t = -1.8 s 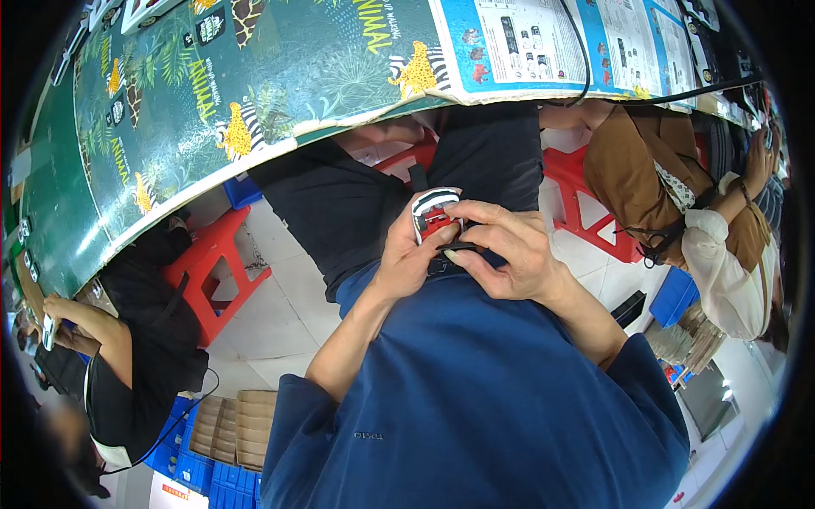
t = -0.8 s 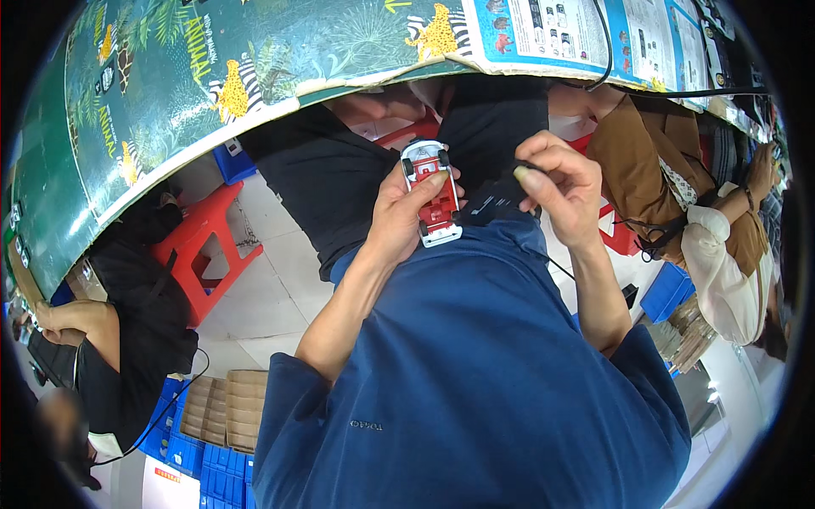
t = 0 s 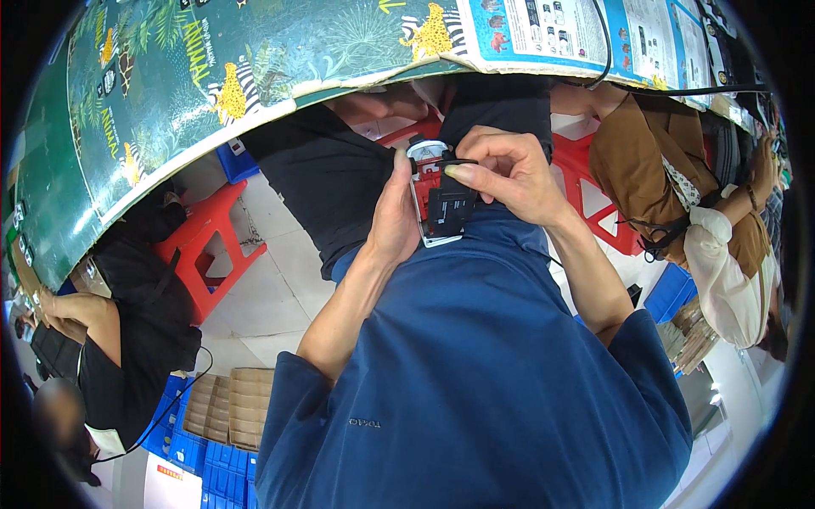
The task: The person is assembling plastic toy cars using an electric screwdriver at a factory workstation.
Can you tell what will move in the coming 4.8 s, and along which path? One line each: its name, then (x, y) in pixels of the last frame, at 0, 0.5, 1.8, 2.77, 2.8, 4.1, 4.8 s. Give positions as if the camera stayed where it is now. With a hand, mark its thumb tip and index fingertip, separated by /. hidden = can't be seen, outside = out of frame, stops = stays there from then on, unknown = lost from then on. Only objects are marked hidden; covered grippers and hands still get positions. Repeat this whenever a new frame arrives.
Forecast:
black toy car chassis plate: (451, 201) (440, 198) (432, 153) (420, 19) (420, 19) (425, 24) (367, 15)
left hand: (391, 154)/(442, 148) (444, 191)/(452, 157) (454, 134)/(448, 89) outside outside outside (411, 15)/outside
right hand: (458, 174)/(456, 175) (445, 178)/(440, 163) unknown

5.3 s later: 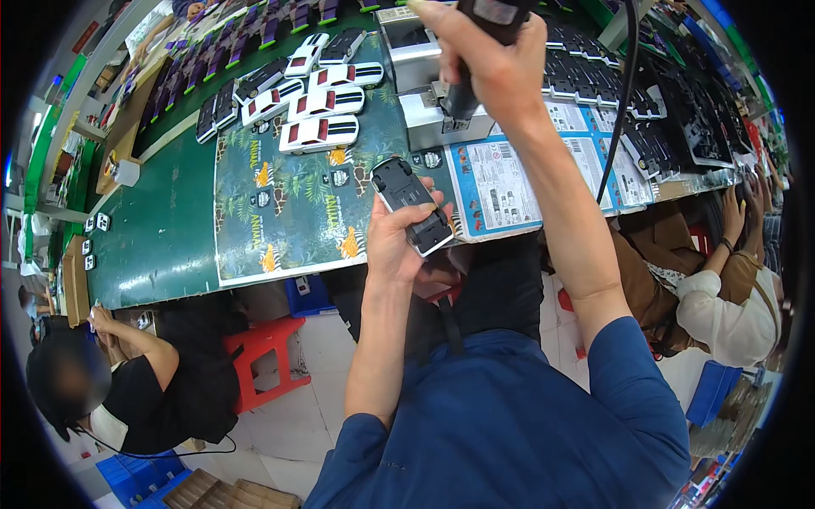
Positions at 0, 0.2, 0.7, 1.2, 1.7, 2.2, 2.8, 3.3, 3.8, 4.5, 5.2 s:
white toy car with red interior: (411, 206) (411, 208) (414, 209) (410, 196) (392, 199) (191, 226) (190, 168) (190, 168) hidden hidden hidden
black electric screwdriver: (484, 32) (570, 119) (540, 181) (531, 187) (552, 209) (604, 158) (671, 198) (666, 193) (636, 110) (511, 53) (523, 109)
white toy car with black chassis: hidden hidden hidden hidden hidden hidden (539, 66) (515, 74) (423, 199) (425, 203) (435, 211)
left hand: (427, 213)/(405, 173) (433, 203)/(407, 166) (426, 204)/(406, 173) (421, 193)/(411, 177) (412, 175)/(413, 162) (248, 248)/(208, 191) (553, 95)/(540, 67) (528, 74)/(512, 69) (422, 175)/(423, 169) (429, 182)/(429, 178) (448, 192)/(441, 176)
right hand: (420, 5)/(434, 41) (568, 73)/(531, 89) (490, 190)/(493, 185) (475, 223)/(485, 192) (563, 243)/(522, 205) (610, 135)/(598, 132) (652, 181)/(651, 168) (637, 184)/(640, 172) (610, 78)/(610, 67) (451, 29)/(461, 38) (438, 112)/(462, 114)

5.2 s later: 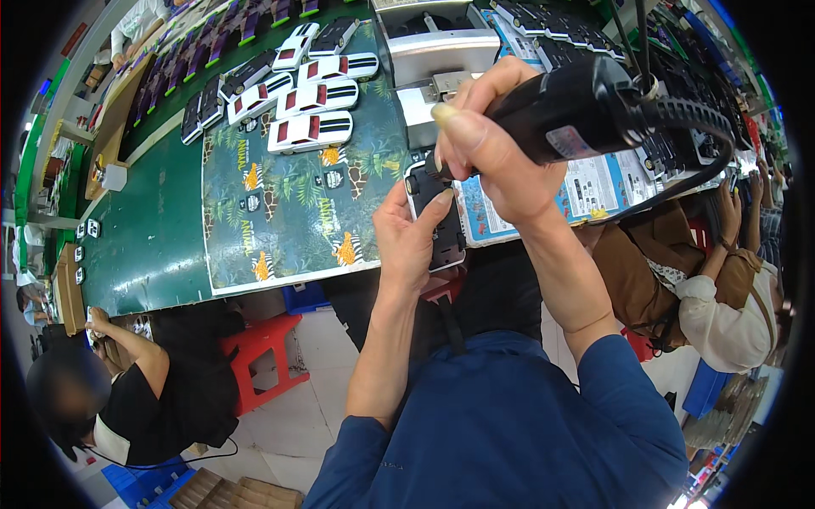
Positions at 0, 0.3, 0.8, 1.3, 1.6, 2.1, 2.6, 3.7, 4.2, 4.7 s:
black electric screwdriver: (541, 117) (530, 133) (543, 135) (548, 56) (489, 23) (546, 173) (530, 180) (618, 189) (654, 215) (711, 268)
white toy car with black chassis: (436, 216) (429, 214) (437, 216) (419, 210) (402, 207) (396, 212) (399, 209) (287, 208) (69, 309) (69, 309)
white toy car with black chassis: hidden hidden hidden hidden hidden hidden hidden hidden (659, 146) (641, 149)
left hand: (450, 196)/(442, 178) (449, 193)/(442, 177) (448, 193)/(439, 175) (430, 210)/(404, 168) (415, 202)/(388, 167) (417, 197)/(392, 164) (414, 188)/(401, 164) (339, 235)/(315, 167) (487, 210)/(486, 185) (626, 150)/(594, 115)
right hand: (445, 118)/(472, 119) (421, 145)/(447, 140) (447, 130)/(470, 130) (483, 34)/(496, 28) (409, 22)/(436, 43) (496, 168)/(498, 165) (431, 209)/(464, 197) (632, 176)/(615, 162) (642, 220)/(628, 198) (692, 293)/(688, 255)

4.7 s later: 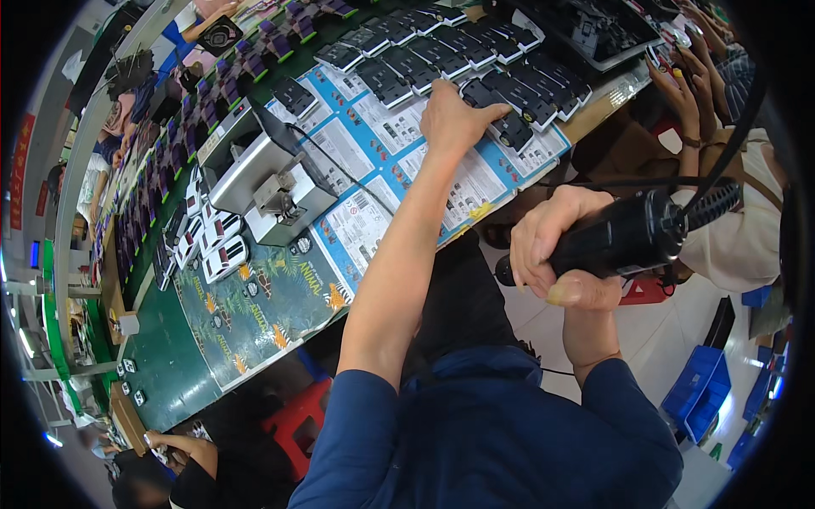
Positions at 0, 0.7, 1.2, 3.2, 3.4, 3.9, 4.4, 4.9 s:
black electric screwdriver: (595, 242) (302, 196) (215, 181) (232, 192) (192, 232) (266, 284) (292, 305) (280, 325)
white toy car with black chassis: (497, 113) (265, 341) (252, 339) (244, 344) (245, 336) (240, 340) stops
left hand: (505, 115)/(456, 100) (298, 282)/(312, 279) (316, 278)/(315, 266) (317, 299)/(292, 267) (311, 301)/(278, 262) (307, 291)/(280, 260) (301, 287)/(280, 262) (288, 280)/(290, 266)
right hand: (557, 298)/(544, 242) (266, 185)/(270, 169) (182, 211)/(202, 201) (185, 200)/(207, 191) (162, 260)/(185, 249) (246, 281)/(254, 275) (262, 330)/(271, 313) (254, 359)/(266, 334)

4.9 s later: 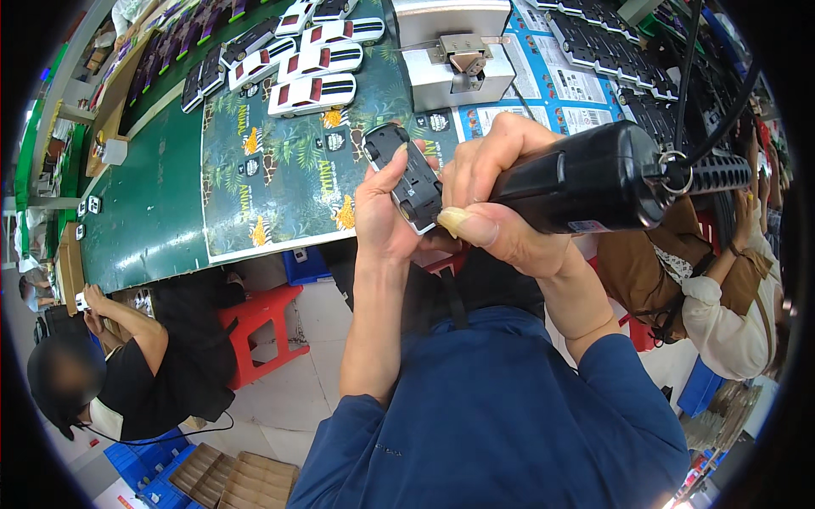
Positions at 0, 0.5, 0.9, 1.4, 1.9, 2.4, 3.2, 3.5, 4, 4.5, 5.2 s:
black electric screwdriver: (560, 185) (573, 200) (646, 176) (652, 171) (706, 215) (699, 186) outside (593, 53) (561, 84) (555, 98) (629, 48)
white toy car with black chassis: (406, 178) (413, 178) (315, 161) (91, 243) stops
white toy car with black chassis: hidden hidden hidden (611, 40) (563, 43) (550, 124) (430, 181) (439, 184) (446, 187) (446, 189) (424, 177)
left hand: (400, 151)/(402, 138) (393, 143)/(405, 125) (374, 204)/(355, 128) (447, 159)/(455, 125) (563, 39)/(538, 37) (520, 107)/(521, 91) (432, 154)/(436, 150) (444, 156)/(445, 148) (454, 165)/(451, 152) (456, 164)/(452, 149) (430, 169)/(418, 141)
right hand: (444, 217)/(482, 188) (473, 224)/(497, 192) (674, 171)/(645, 143) (642, 162)/(634, 156) (681, 210)/(676, 197) (709, 178)/(697, 164) outside (527, 10)/(520, 15) (444, 85)/(474, 83) (435, 103)/(468, 101) outside

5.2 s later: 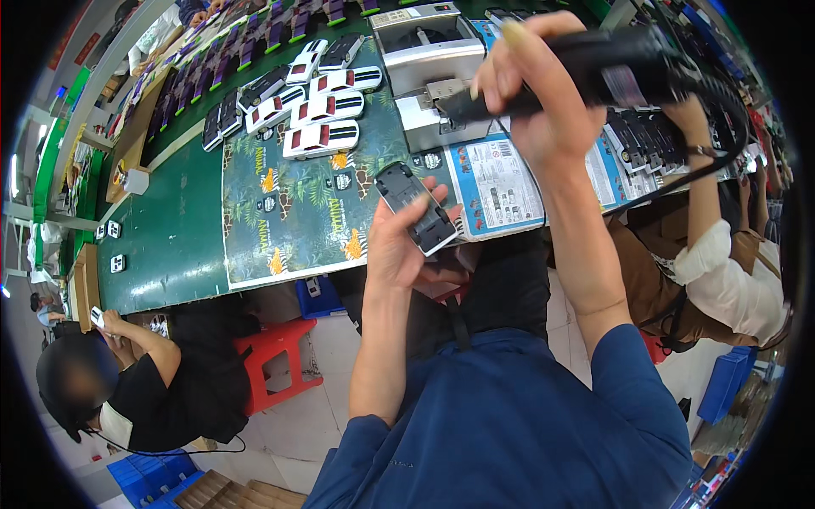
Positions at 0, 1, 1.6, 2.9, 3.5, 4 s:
black electric screwdriver: (560, 76) (546, 164) (524, 179) (583, 177) (584, 175) (678, 213)
white toy car with black chassis: (416, 209) (405, 203) (410, 200) (377, 191) (164, 225) (164, 225)
left hand: (425, 203)/(415, 178) (427, 208)/(405, 175) (383, 176)/(414, 175) (334, 189)/(384, 158) (294, 255)/(255, 207) (547, 67)/(520, 49)
right hand: (513, 45)/(509, 43) (495, 166)/(491, 163) (434, 216)/(464, 199) (597, 167)/(569, 154) (599, 162)/(578, 152) (673, 226)/(657, 196)

